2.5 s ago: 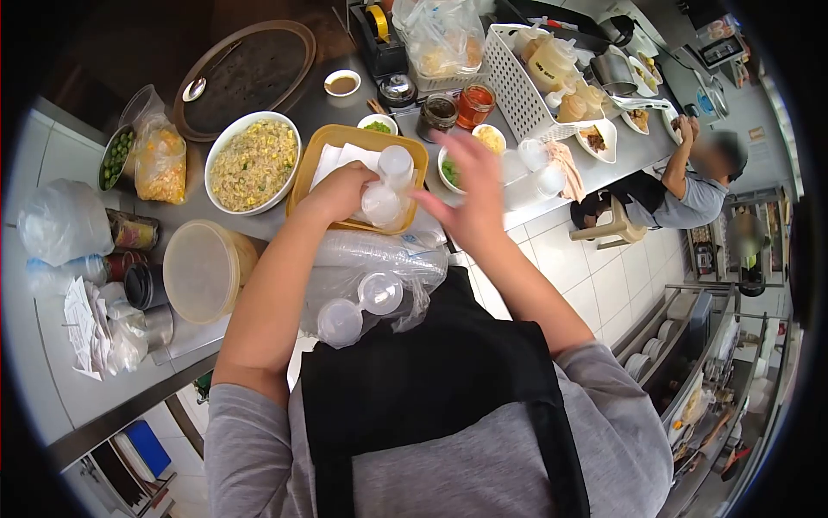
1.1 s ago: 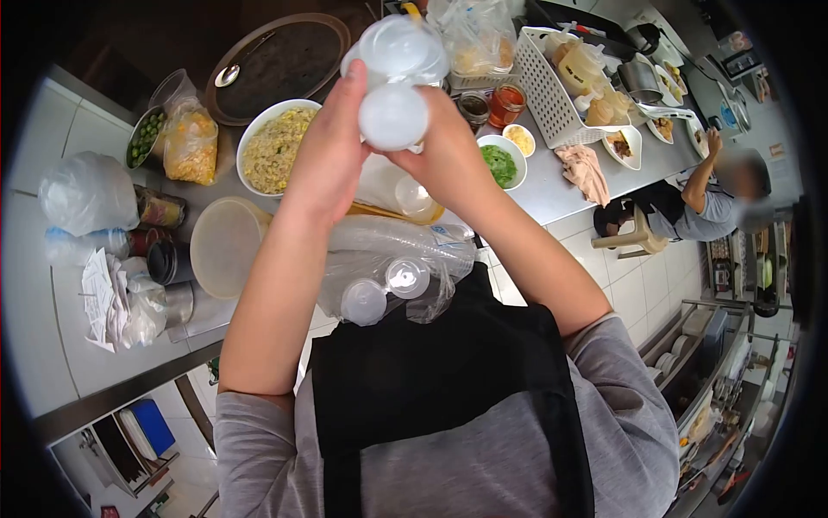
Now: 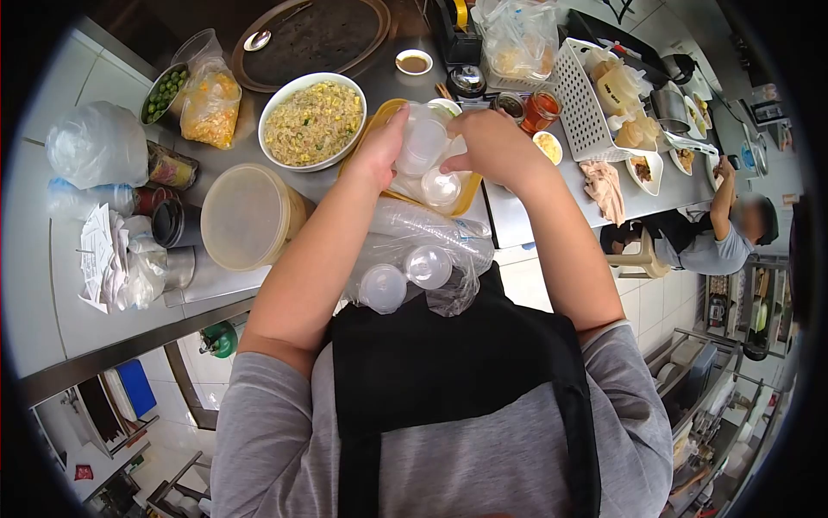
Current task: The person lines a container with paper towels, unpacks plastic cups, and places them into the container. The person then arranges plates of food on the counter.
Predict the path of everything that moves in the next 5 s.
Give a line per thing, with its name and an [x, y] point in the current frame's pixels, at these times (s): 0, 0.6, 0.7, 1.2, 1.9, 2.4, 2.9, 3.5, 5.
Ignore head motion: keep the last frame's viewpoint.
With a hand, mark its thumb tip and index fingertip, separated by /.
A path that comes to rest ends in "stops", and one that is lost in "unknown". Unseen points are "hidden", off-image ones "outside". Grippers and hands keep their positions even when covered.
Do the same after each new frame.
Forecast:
medium stack of clear lidded cups: [422, 139] [413, 133] [411, 134] [427, 140] [426, 136] [421, 157] [415, 138] stops
clear plastic bag of cups: [420, 236] [420, 236] [420, 236] [420, 236] [420, 236] [420, 236] [420, 236] [420, 236] [400, 219]
left hand: [405, 106]/[424, 118] [376, 102]/[424, 121] [373, 103]/[417, 127] [381, 102]/[406, 135] [396, 104]/[399, 131] [409, 125]/[374, 127] [391, 306]/[389, 260] [381, 298]/[391, 260] [326, 239]/[333, 235]
right hand: [446, 172]/[447, 135] [418, 182]/[398, 141] [420, 182]/[400, 141] [433, 162]/[429, 119] [429, 164]/[424, 113] [426, 181]/[425, 142] [438, 288]/[423, 247] [436, 288]/[428, 256] [446, 280]/[451, 241]

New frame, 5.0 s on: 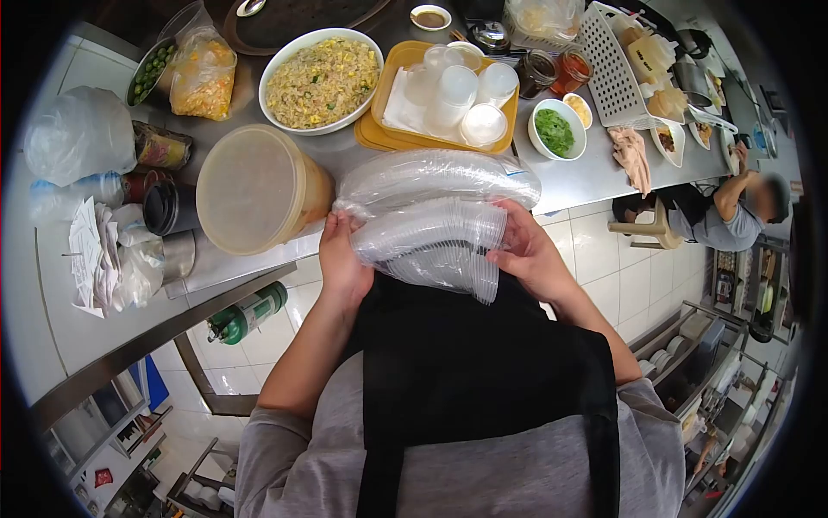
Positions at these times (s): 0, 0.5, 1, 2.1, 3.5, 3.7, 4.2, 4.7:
tall stack of clear lidded cups: [433, 243] [449, 247] [465, 243] [539, 267] [456, 173] [422, 98] [400, 46] [362, 52]
clear plastic bag of cups: [430, 184] [432, 182] [423, 175] [420, 213] [446, 206] stops
left hand: [344, 209]/[352, 205] [330, 206]/[352, 192] [355, 211]/[349, 207] [355, 256]/[333, 258] [357, 184]/[314, 119] [338, 160]/[288, 103] [289, 118]/[292, 74] [339, 73]/[307, 37]
right hand: [489, 252]/[492, 208] [508, 205]/[489, 206] [515, 212]/[457, 195] [594, 255]/[533, 222] [523, 127]/[504, 106] [476, 35]/[451, 33] outside/[403, 8] [398, 38]/[386, 55]

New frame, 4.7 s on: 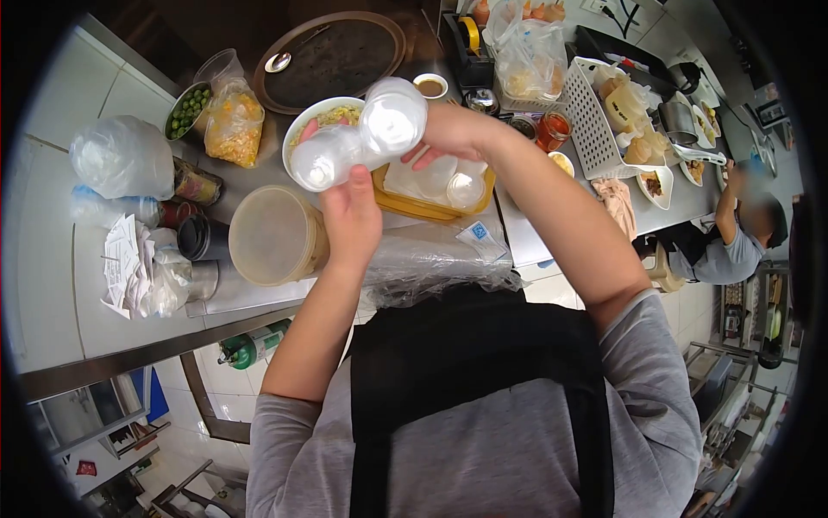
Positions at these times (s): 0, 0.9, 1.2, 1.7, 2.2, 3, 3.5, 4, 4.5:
tall stack of clear lidded cups: [360, 136] [384, 142] [375, 151] [377, 155] [378, 138] [375, 139] [405, 126] [414, 137] [429, 135]
left hand: [336, 164]/[318, 125] [410, 163]/[368, 141] [398, 166]/[361, 147] [400, 172]/[364, 152] [393, 148]/[367, 135] [392, 148]/[359, 132] [417, 145]/[387, 112] [427, 167]/[400, 123] [419, 178]/[403, 117]
right hand: [387, 124]/[381, 134] [417, 155]/[412, 142] [421, 158]/[413, 146] [421, 151]/[414, 147] [437, 145]/[433, 145] [430, 140]/[417, 143] [433, 115]/[413, 107] [419, 146]/[390, 107] [442, 140]/[425, 107]

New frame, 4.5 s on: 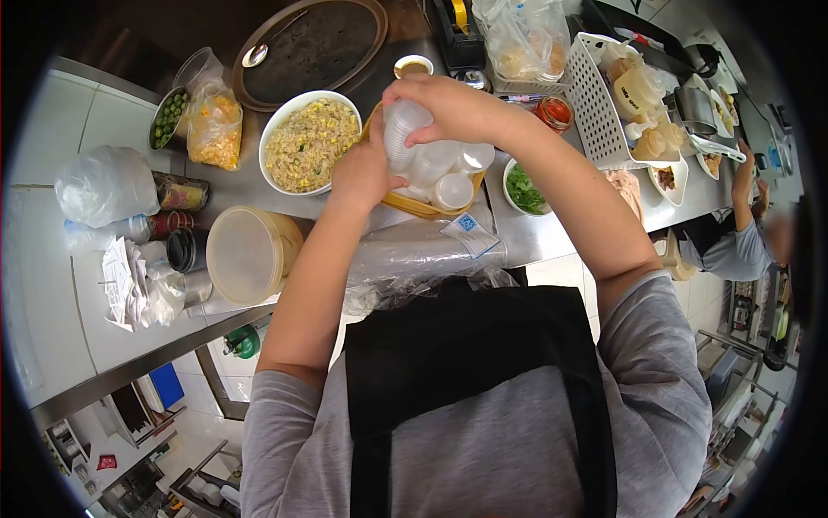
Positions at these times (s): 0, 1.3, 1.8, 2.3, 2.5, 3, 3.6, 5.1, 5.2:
short stack of clear lidded cups: [463, 175] [463, 175] [463, 175] [463, 175] [463, 175] [463, 175] [466, 156] stops
tall stack of clear lidded cups: [404, 133] [373, 155] [391, 127] [382, 136] [376, 136] [379, 126] [398, 130] [376, 142] [376, 142]
left hand: [398, 178]/[376, 112] [381, 187]/[358, 149] [392, 176]/[363, 140] [383, 168]/[359, 126] [399, 158]/[363, 124] [386, 147]/[355, 114] [422, 172]/[421, 133] [354, 288]/[368, 274] [352, 283]/[363, 274]
right hand: [415, 141]/[392, 104] [388, 152]/[344, 134] [393, 128]/[395, 75] [381, 156]/[381, 109] [414, 157]/[400, 121] [419, 183]/[415, 146] [480, 161]/[457, 120] [482, 293]/[468, 279] [481, 277]/[473, 269]

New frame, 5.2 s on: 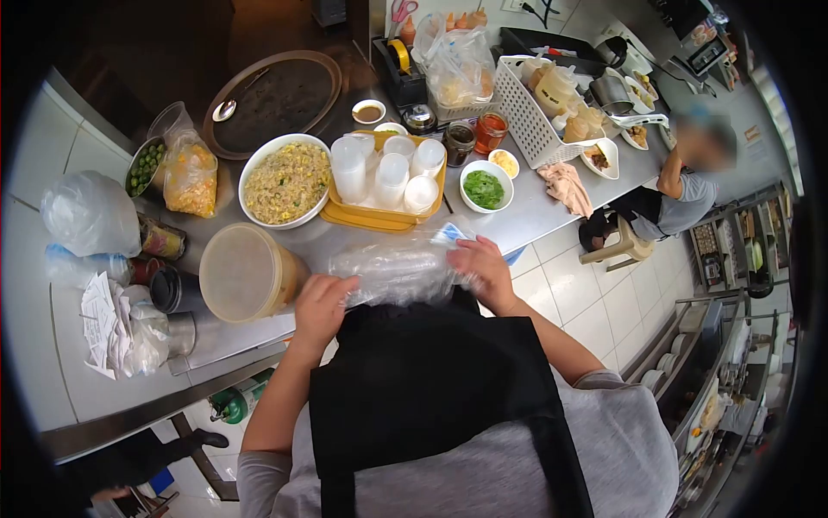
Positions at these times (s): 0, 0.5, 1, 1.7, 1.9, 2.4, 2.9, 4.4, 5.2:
clear plastic bag of cups: [399, 269] [417, 271] [418, 260] [420, 249] [416, 251] [414, 255] [398, 259] [407, 261] [401, 267]
left hand: [344, 295]/[355, 281] [346, 263]/[346, 267] [393, 264]/[376, 253] [413, 250]/[410, 252] [408, 243]/[403, 243] [403, 245]/[387, 249] [394, 239]/[376, 242] [383, 264]/[365, 256] [380, 266]/[362, 261]
right hand: [462, 265]/[453, 258] [493, 210]/[483, 221] [463, 224]/[455, 231] [434, 256]/[427, 237] [428, 269]/[425, 257] [417, 237]/[420, 236] [414, 235]/[420, 232] [414, 76]/[422, 65] [426, 90]/[433, 75]

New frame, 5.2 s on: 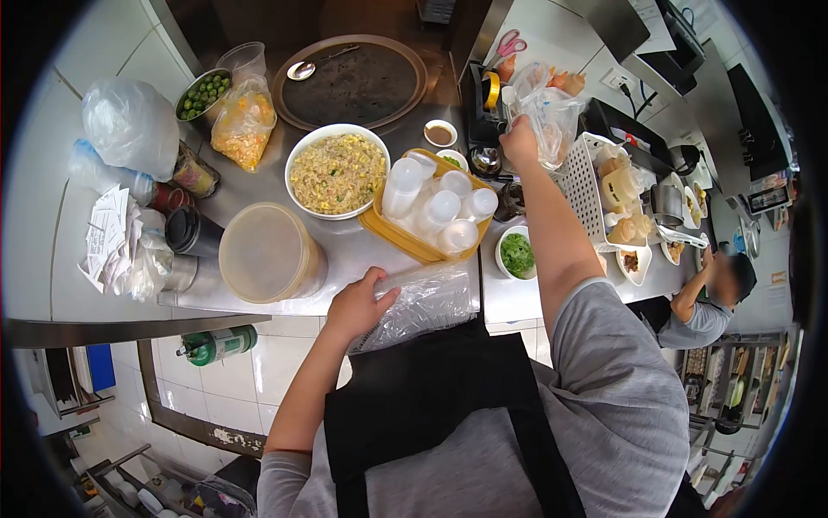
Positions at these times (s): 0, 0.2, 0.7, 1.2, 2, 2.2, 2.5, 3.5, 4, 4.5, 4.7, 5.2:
clear plastic bag of cups: [417, 303] [415, 304] [414, 301] [414, 318] [400, 303] [398, 305] [399, 303] [401, 301] [403, 303] [407, 307] [404, 316] [427, 337]
strip of clear tape: [510, 118] [511, 122] [514, 132] [475, 182] [406, 269] [407, 276] [409, 269] [405, 270] hidden hidden hidden hidden
left hand: [397, 292]/[381, 279] [393, 293]/[378, 280] [393, 292]/[377, 275] [408, 290]/[399, 269] [396, 281]/[389, 265] [398, 273]/[399, 259] [399, 273]/[409, 263] [393, 276]/[390, 266] [396, 267]/[392, 263] [391, 274]/[390, 272] [397, 297]/[397, 285] [413, 358]/[422, 320]
right hand: [503, 136]/[516, 124] [503, 138]/[514, 122] [516, 144]/[516, 125] [420, 311]/[405, 294] [426, 280]/[415, 269] [420, 280]/[414, 265] [424, 276]/[422, 258] [424, 281]/[416, 267] [406, 284]/[406, 276] [400, 288]/[400, 266] [398, 300]/[399, 278] [431, 342]/[428, 309]

